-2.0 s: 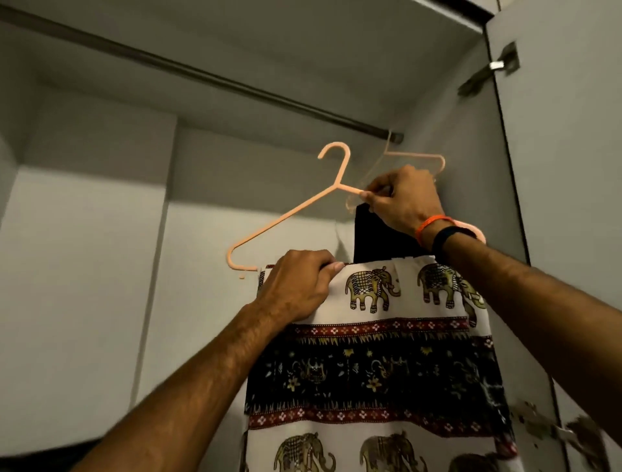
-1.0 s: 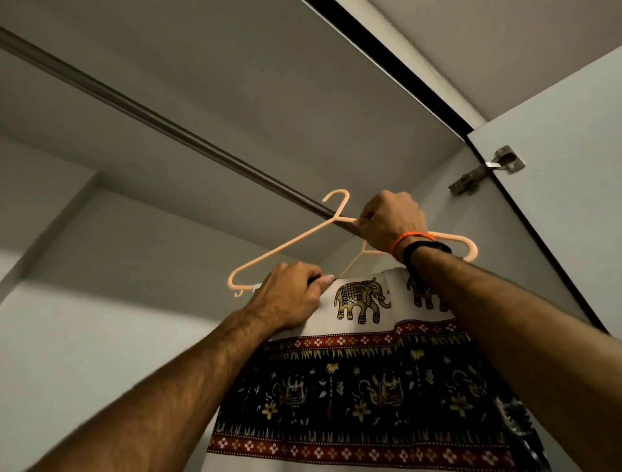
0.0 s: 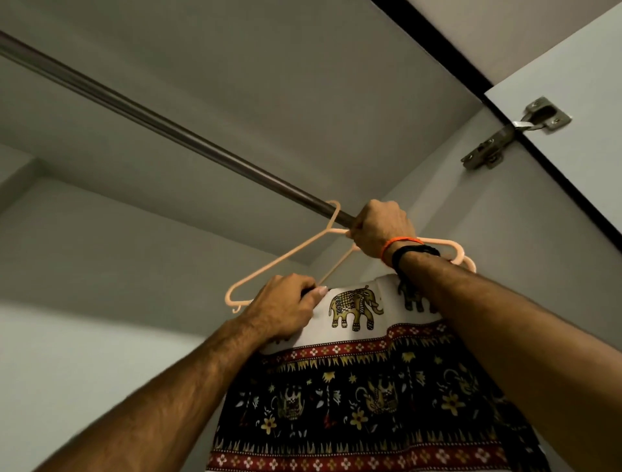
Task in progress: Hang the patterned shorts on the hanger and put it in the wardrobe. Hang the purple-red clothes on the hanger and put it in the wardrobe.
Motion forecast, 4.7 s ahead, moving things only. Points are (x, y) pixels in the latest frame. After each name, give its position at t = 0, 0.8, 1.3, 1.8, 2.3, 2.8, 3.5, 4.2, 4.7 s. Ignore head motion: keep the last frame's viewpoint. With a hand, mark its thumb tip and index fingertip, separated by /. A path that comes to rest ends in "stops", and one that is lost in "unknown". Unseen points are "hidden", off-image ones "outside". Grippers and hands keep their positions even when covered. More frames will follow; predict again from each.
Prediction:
elephant-patterned shorts: (364, 389) (380, 400) (385, 431) outside hidden hidden hidden hidden hidden
peach plastic hanger: (332, 235) (351, 249) (355, 250) (364, 246) (364, 246) hidden hidden hidden hidden
left hand: (325, 283)/(316, 304) (342, 309)/(343, 309) (342, 308)/(335, 287) (329, 378)/(314, 336) unknown
right hand: (350, 228)/(354, 225) (370, 239)/(372, 234) (359, 254)/(364, 233) (346, 323)/(353, 297) unknown

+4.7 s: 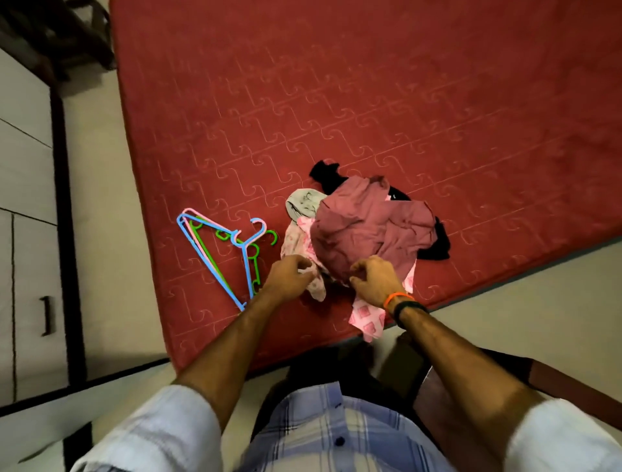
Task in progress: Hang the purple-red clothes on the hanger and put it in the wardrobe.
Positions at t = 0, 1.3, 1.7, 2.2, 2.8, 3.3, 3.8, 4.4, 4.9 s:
purple-red garment: (371, 226) (336, 235) (263, 276) (142, 376) outside outside outside outside outside
left hand: (313, 271)/(309, 266) (308, 244)/(301, 224) (237, 299)/(229, 284) (16, 414)/(29, 388) outside outside outside outside outside
right hand: (354, 281)/(353, 273) (341, 232)/(326, 224) (242, 284)/(239, 281) (147, 394)/(99, 375) outside outside outside outside outside

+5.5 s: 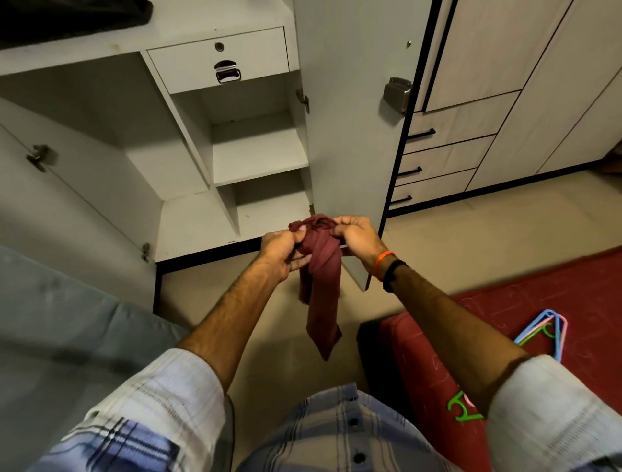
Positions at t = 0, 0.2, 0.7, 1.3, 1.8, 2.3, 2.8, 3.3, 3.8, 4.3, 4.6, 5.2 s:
purple-red garment: (322, 277) (331, 284) (331, 285) (311, 288) (323, 312) (294, 286) (308, 305) (322, 304) (311, 277) (311, 271) (317, 268) (286, 274)
left hand: (308, 230)/(306, 230) (313, 226)/(309, 231) (290, 229)/(290, 227) (317, 239)/(314, 245) (302, 240)/(306, 251) (289, 223)/(293, 228) (301, 238)/(307, 238) (301, 260)/(307, 246) (290, 262)/(286, 261) (232, 249)/(232, 248) (224, 249)/(224, 246) (199, 230)/(213, 226)
right hand: (334, 235)/(322, 232) (342, 238)/(330, 229) (328, 254)/(334, 258) (316, 247)/(307, 228) (311, 254)/(312, 243) (309, 261)/(303, 253) (301, 251)/(302, 239) (309, 250)/(313, 241) (314, 217)/(322, 204) (339, 203)/(346, 187) (356, 210)/(358, 193) (354, 212)/(355, 213)

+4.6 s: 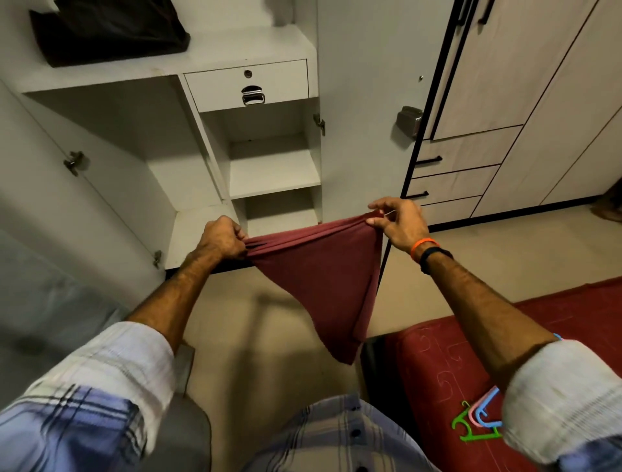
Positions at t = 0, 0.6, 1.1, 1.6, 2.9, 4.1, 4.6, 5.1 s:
purple-red garment: (330, 272) (302, 276) (300, 271) (301, 264) (281, 260) (297, 286) (302, 304) (303, 289)
left hand: (245, 250)/(245, 248) (225, 231)/(238, 227) (241, 220)/(232, 212) (232, 219)/(235, 220) (194, 169)/(231, 183) (261, 226)/(265, 239) (265, 253)/(266, 253) (259, 252)/(266, 247)
right hand: (370, 220)/(371, 205) (367, 223)/(368, 224) (362, 204)/(363, 203) (361, 201)/(366, 210) (323, 210)/(310, 210) (336, 233)/(330, 236) (336, 264)/(334, 260) (341, 262)/(335, 251)

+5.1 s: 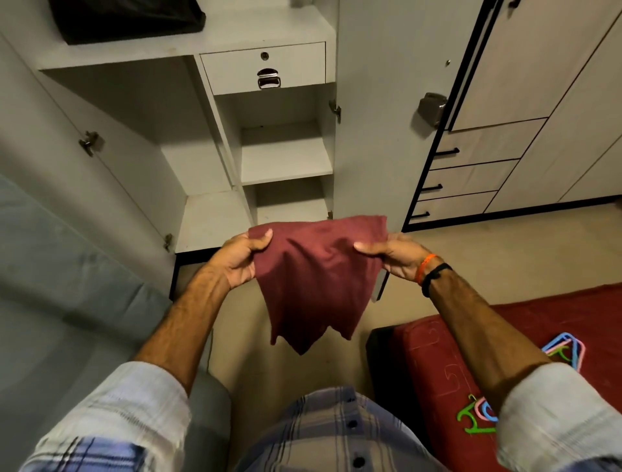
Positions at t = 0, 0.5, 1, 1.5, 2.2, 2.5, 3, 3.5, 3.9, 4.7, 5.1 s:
purple-red garment: (317, 275) (316, 277) (315, 283) (313, 279) (321, 269) (316, 272) (332, 271) (335, 280) (311, 286) (409, 317) (477, 363)
left hand: (275, 236)/(281, 232) (274, 256)/(270, 234) (272, 244)/(252, 229) (272, 257)/(264, 240) (260, 218)/(263, 237) (254, 220)/(254, 228) (280, 270)/(273, 257) (321, 262)/(316, 269) (327, 262)/(321, 270) (424, 292)/(420, 297) (516, 352)/(485, 346)
right hand: (357, 250)/(350, 239) (356, 247)/(356, 239) (360, 249)/(366, 225) (360, 257)/(362, 239) (370, 218)/(360, 225) (367, 217)/(361, 223) (341, 216)/(340, 221) (331, 222)/(331, 229) (326, 224)/(329, 230) (455, 331)/(457, 328) (541, 409)/(546, 407)

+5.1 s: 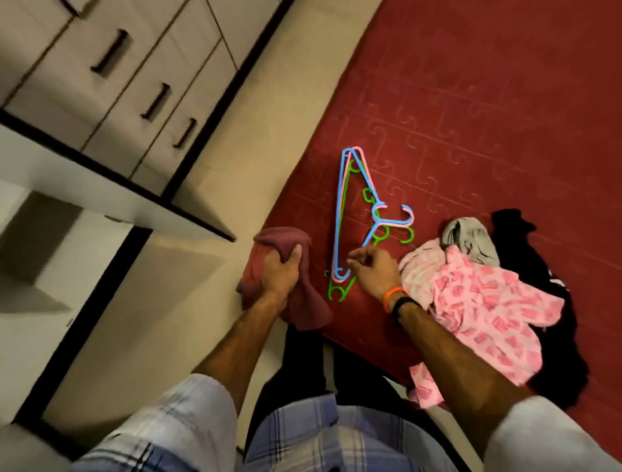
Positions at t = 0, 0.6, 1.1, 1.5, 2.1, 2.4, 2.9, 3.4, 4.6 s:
purple-red garment: (290, 277) (306, 255) (306, 254) (303, 255) (301, 258) (303, 256) (283, 257) (146, 307) outside
blue plastic hanger: (357, 214) (357, 214) (355, 225) (351, 238) (349, 248) (349, 240) (330, 231) (185, 251) outside
left hand: (302, 242)/(288, 250) (324, 226)/(319, 230) (324, 225)/(319, 228) (323, 226)/(318, 230) (322, 227)/(317, 231) (322, 227)/(317, 231) (288, 214)/(284, 221) (92, 276)/(100, 280) outside
right hand: (349, 264)/(349, 261) (360, 234)/(371, 242) (367, 251)/(377, 245) (370, 235)/(370, 245) (376, 234)/(368, 240) (367, 229)/(363, 233) (347, 212)/(340, 218) (166, 225)/(166, 250) outside

